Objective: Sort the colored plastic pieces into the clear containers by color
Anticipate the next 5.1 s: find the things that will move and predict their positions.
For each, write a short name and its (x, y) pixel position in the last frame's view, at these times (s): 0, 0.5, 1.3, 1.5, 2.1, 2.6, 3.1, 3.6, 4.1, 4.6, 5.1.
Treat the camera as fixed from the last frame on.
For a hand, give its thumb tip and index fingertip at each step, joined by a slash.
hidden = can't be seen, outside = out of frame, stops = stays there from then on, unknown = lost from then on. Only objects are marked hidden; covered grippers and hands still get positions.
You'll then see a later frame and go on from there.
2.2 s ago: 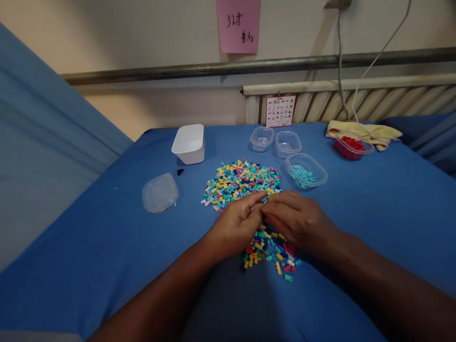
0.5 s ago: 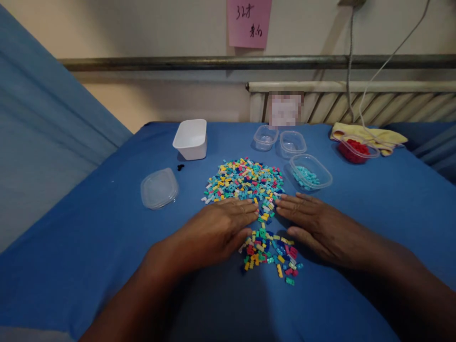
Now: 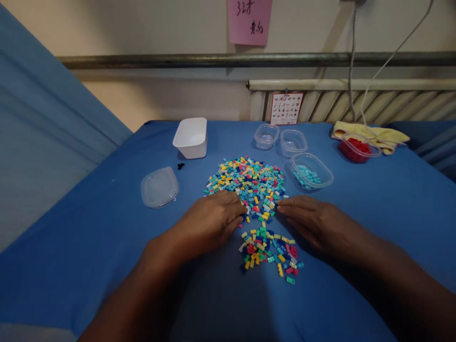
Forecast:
small light blue plastic brick: hidden hidden hidden hidden hidden hidden (267, 222) (301, 184) hidden hidden hidden
left hand: (243, 218)/(245, 219) (243, 219)/(245, 223) (241, 229)/(247, 238) (235, 208)/(236, 213) (236, 216)/(240, 217) (236, 220)/(236, 223) (267, 226)/(262, 223) (240, 196)/(243, 198) (247, 210)/(251, 211) (245, 218)/(245, 214) (249, 218)/(247, 220)
right hand: (289, 222)/(274, 216) (285, 228)/(265, 221) (292, 221)/(271, 215) (276, 221)/(269, 219) (274, 225)/(277, 228) (283, 226)/(279, 226) (272, 228)/(269, 226) (304, 190)/(299, 187) (303, 189)/(293, 188) (289, 220)/(285, 224) (283, 204)/(274, 200)

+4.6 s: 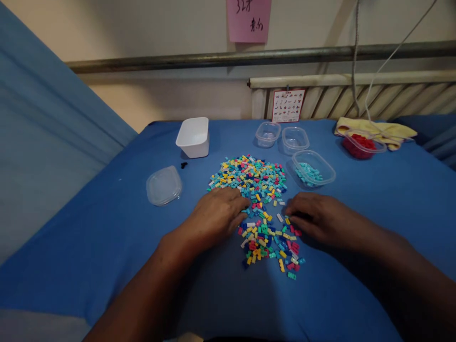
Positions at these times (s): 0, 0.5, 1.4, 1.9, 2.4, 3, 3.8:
left hand: (246, 215)/(246, 211) (250, 215)/(249, 217) (244, 213)/(242, 213) (269, 207)/(267, 203) unknown
right hand: (290, 217)/(285, 221) (284, 202)/(275, 198) (281, 205)/(278, 210) (272, 210)/(268, 207) (273, 211)/(265, 210) (313, 169)/(305, 161) (275, 206)/(263, 203)

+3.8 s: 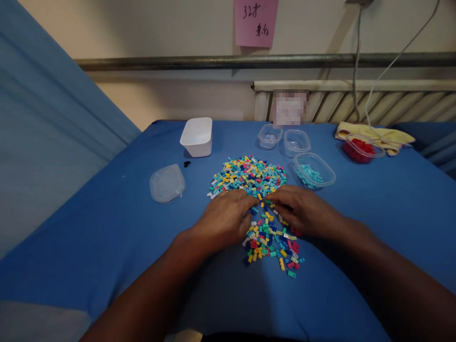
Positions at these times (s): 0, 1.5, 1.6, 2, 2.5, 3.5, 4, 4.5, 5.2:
left hand: (249, 215)/(258, 206) (267, 204)/(269, 207) (269, 205)/(272, 204) (269, 203)/(272, 200) (274, 198)/(273, 197) (279, 210)/(285, 199) (267, 197)/(272, 188) (227, 169)/(231, 164) (220, 198)/(225, 197)
right hand: (276, 206)/(265, 202) (272, 209)/(269, 207) (271, 209)/(267, 204) (275, 206)/(265, 202) (278, 204)/(269, 202) (284, 199)/(278, 197) (320, 169)/(311, 162) (289, 222)/(285, 230) (328, 174)/(324, 166)

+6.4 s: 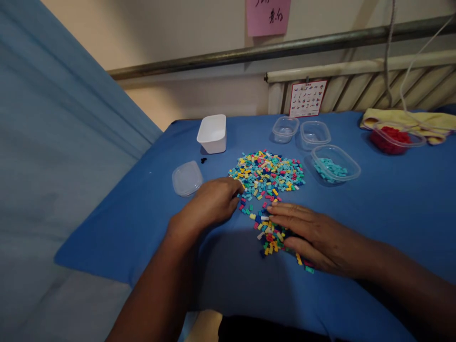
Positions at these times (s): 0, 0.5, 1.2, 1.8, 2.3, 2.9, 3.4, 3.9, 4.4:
left hand: (235, 199)/(241, 196) (240, 194)/(244, 194) (251, 199)/(258, 201) (251, 204)/(257, 205) (252, 197)/(255, 202) (321, 166)/(321, 166) (263, 174)/(262, 178) (260, 199)/(262, 202) (270, 201)/(273, 204)
right hand: (284, 246)/(263, 222) (284, 240)/(266, 226) (283, 238)/(266, 226) (282, 231)/(269, 223) (285, 209)/(277, 212) (284, 203)/(277, 206) (284, 202)/(277, 206) (283, 208)/(276, 206) (314, 185)/(309, 182)

